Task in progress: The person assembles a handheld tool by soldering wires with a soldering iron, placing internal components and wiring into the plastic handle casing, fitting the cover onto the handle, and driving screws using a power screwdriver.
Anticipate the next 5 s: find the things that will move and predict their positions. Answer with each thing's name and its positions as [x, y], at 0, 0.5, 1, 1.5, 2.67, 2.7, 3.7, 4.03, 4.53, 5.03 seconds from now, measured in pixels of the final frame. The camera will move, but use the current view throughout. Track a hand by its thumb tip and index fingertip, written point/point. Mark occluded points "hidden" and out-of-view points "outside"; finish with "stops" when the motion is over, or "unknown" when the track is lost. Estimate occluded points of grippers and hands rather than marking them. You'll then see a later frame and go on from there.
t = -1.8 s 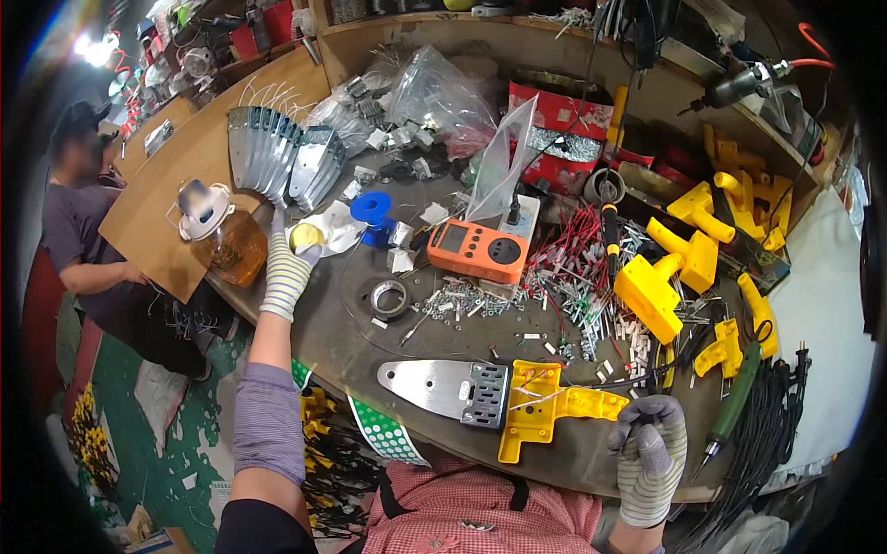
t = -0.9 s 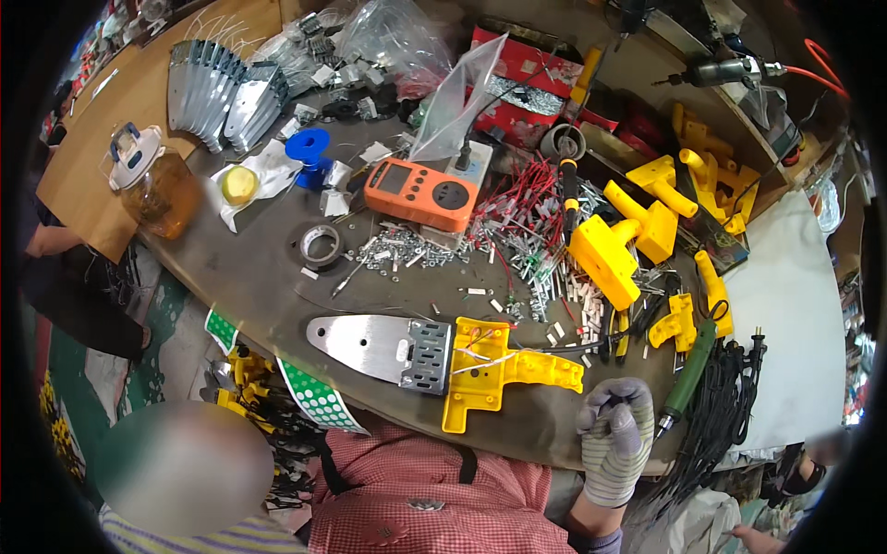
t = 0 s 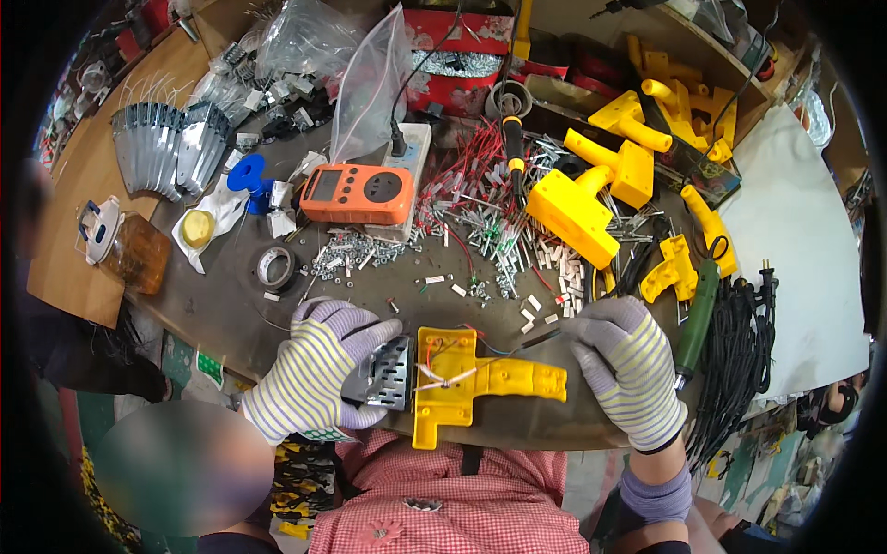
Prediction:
yellow handle casing with metal heating plate: [414, 374] [419, 387] [433, 380] [445, 405] [440, 397] [441, 396] [437, 402] stops
black power cord with stripped leads: [552, 334] [605, 299] [590, 298] [578, 286] [592, 281] [602, 273] [544, 326] [602, 275] [593, 285] [596, 290]
left hand: [381, 417]/[392, 326] [381, 430]/[399, 352] [485, 340]/[481, 324] [468, 369]/[450, 359] [493, 357]/[490, 347] [496, 358]/[492, 349] [493, 359]/[489, 349] stops
right hand: [582, 345]/[580, 330] [496, 363]/[513, 351] [500, 360]/[515, 347] [502, 360]/[501, 336] [546, 332]/[554, 327] [556, 324]/[564, 322] [568, 301]/[572, 286] [543, 333]/[539, 318] [517, 347]/[516, 336] [518, 334]/[522, 323]

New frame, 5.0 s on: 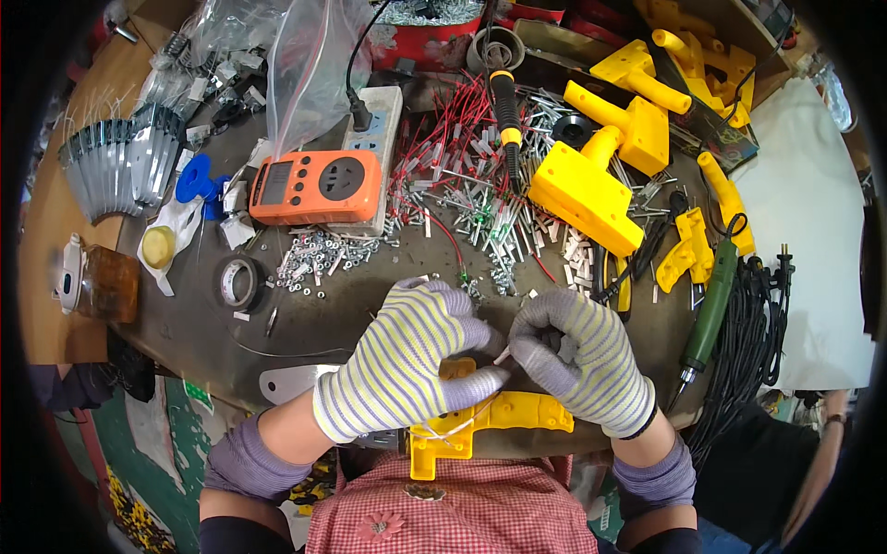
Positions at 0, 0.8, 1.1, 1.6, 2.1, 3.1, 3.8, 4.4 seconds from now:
yellow handle casing with metal heating plate: [425, 427] [415, 402] [409, 399] stops
clear zip bag with green parts: [313, 75] [313, 75] [337, 42] [340, 19] [362, 73] stops
small white and metal thermostat with probe wire: hidden hidden hidden hidden hidden [197, 407] [532, 515] hidden
black power cord with stripped leads: [610, 291] [579, 318] stops
left hand: [490, 377]/[481, 356] [391, 433]/[395, 338] [333, 117]/[301, 83] outside [301, 123]/[295, 108] [312, 436]/[339, 362] [358, 551]/[352, 503] [419, 500]/[432, 483]
right hand: [518, 345]/[523, 331] [606, 326]/[597, 300] [602, 381]/[612, 353] [601, 393]/[608, 374] [604, 393]/[611, 374] [456, 487]/[470, 344] [533, 496]/[486, 474] [521, 457]/[508, 434]

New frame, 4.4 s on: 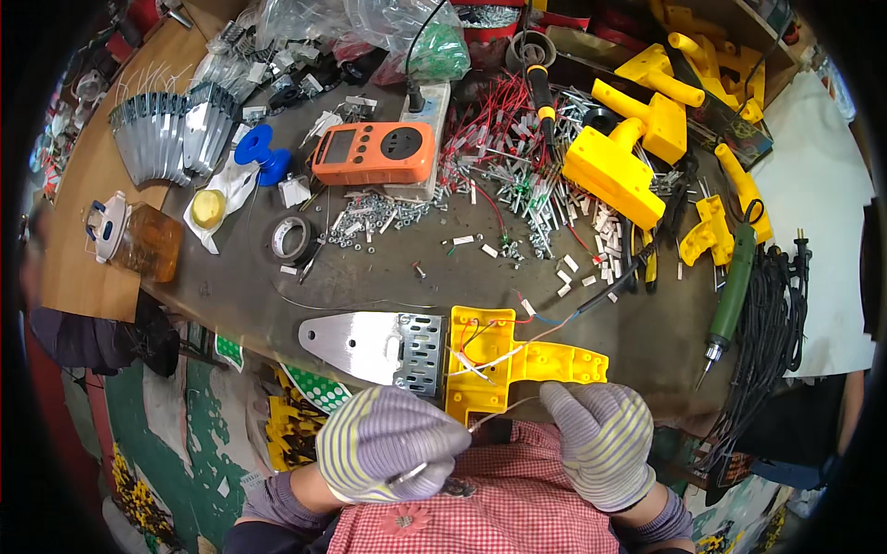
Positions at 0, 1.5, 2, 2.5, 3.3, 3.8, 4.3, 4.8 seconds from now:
yellow handle casing with metal heating plate: [449, 356] [449, 356] [449, 356] [449, 356] [440, 343] [429, 344] stops
small white and metal thermostat with probe wire: hidden hidden hidden [540, 394] hidden hidden [508, 379] [508, 375]
left hand: [447, 456]/[464, 432] [426, 404]/[397, 295] [429, 401]/[397, 295] [429, 402]/[399, 295] [450, 402]/[442, 361] [454, 390]/[450, 353] [460, 398]/[444, 356] [460, 398]/[448, 356]
right hand: [551, 424]/[540, 394] [543, 406]/[530, 380] [543, 402]/[521, 379] [500, 393]/[487, 373] [518, 400]/[511, 375] [484, 423]/[482, 400] [532, 395]/[520, 348] [515, 400]/[529, 339]

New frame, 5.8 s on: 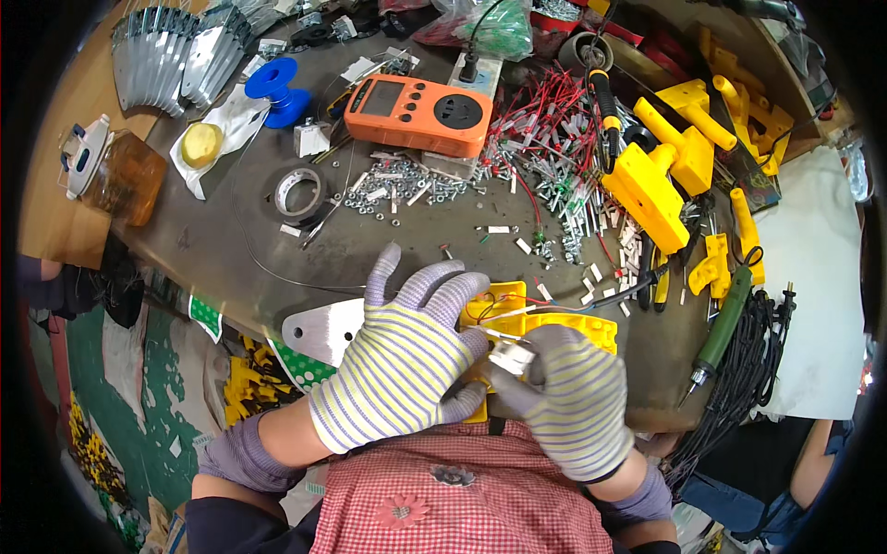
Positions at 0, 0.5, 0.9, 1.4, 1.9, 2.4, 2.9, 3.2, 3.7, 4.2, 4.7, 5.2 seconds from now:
black and orange soldering iron: [604, 96] [604, 96] [604, 96] [714, 170] [640, 324] [623, 319] [619, 319] [621, 320] [622, 322] [620, 323] [619, 326] [629, 328]
thin silver solder wire: [284, 278] [284, 278] [278, 277] [364, 271] [353, 265] [358, 262] [444, 272] [358, 256] [371, 258] stops
left hand: [472, 396]/[468, 346] [469, 400]/[462, 356] [404, 340]/[402, 324] [358, 284]/[359, 276] [447, 326]/[457, 317] [454, 328]/[458, 320] [461, 363]/[460, 339] [471, 355]/[488, 346] [470, 338]/[490, 335] [465, 335]/[486, 332] [465, 337]/[481, 331] [472, 343]/[485, 336]
right hand: [488, 379]/[527, 351] [500, 402]/[526, 341] [642, 146]/[620, 92] [741, 184]/[752, 171] [714, 287]/[692, 276] [696, 277]/[668, 281] [692, 281]/[666, 279] [691, 280]/[665, 282] [691, 283]/[665, 284] [692, 287]/[667, 284] [693, 293]/[667, 282] [702, 297]/[679, 288]

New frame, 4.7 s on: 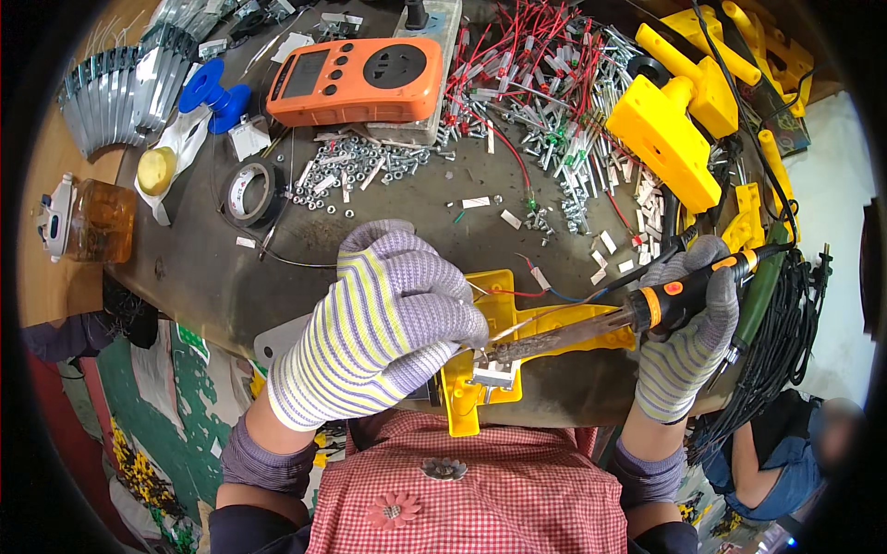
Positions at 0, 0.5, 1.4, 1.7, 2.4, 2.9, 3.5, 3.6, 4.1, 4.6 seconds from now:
black and orange soldering iron: [639, 310] [650, 314] [646, 320] [645, 321] [656, 349] [656, 355] [656, 355] [656, 353] [655, 353] [662, 348]
thin silver solder wire: [319, 266] [323, 264] [322, 263] [321, 263] [324, 260] [324, 260] [323, 261] [323, 260] [323, 260] [450, 270]
left hand: [448, 339]/[463, 333] [458, 344]/[470, 336] [467, 347]/[476, 339] [466, 346]/[479, 339] [467, 354]/[472, 345] [456, 360]/[469, 357] [454, 360]/[470, 360] [455, 361]/[470, 361] [456, 358]/[468, 358] [409, 314]/[406, 241]
right hand: [729, 270]/[696, 251] [739, 275]/[711, 259] [735, 278]/[712, 263] [732, 279]/[712, 265] [739, 327]/[714, 314] [740, 327]/[714, 317] [743, 325]/[714, 318] [740, 325]/[711, 320] [739, 322]/[712, 319] [741, 321]/[717, 304]

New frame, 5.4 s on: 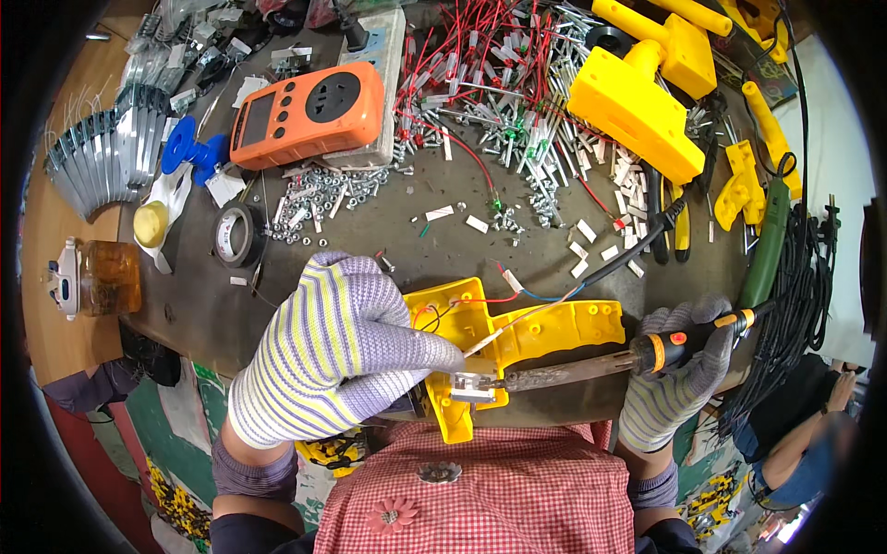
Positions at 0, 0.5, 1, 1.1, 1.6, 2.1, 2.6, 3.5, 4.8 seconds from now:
black and orange soldering iron: [642, 356] [639, 357] [633, 353] [630, 353] [622, 352] [624, 349] [624, 349] [627, 348] [640, 345]
black power cord with stripped leads: [619, 259] [619, 259] [619, 259] [619, 259] [619, 260] [625, 263] [623, 259] [615, 234] [595, 269]
left hand: [423, 381]/[440, 357] [432, 379]/[447, 360] [478, 277]/[456, 264] [510, 265]/[467, 254] [518, 280]/[512, 253] [506, 284]/[527, 260] [498, 252]/[510, 223] [453, 317]/[500, 298] [461, 351]/[503, 289]
right hand: [731, 327]/[701, 308] [728, 329]/[702, 310] [723, 332]/[697, 309] [719, 334]/[693, 309] [716, 337]/[692, 308] [716, 334]/[693, 310] [717, 331]/[694, 308] [721, 330]/[693, 307] [737, 325]/[706, 307]

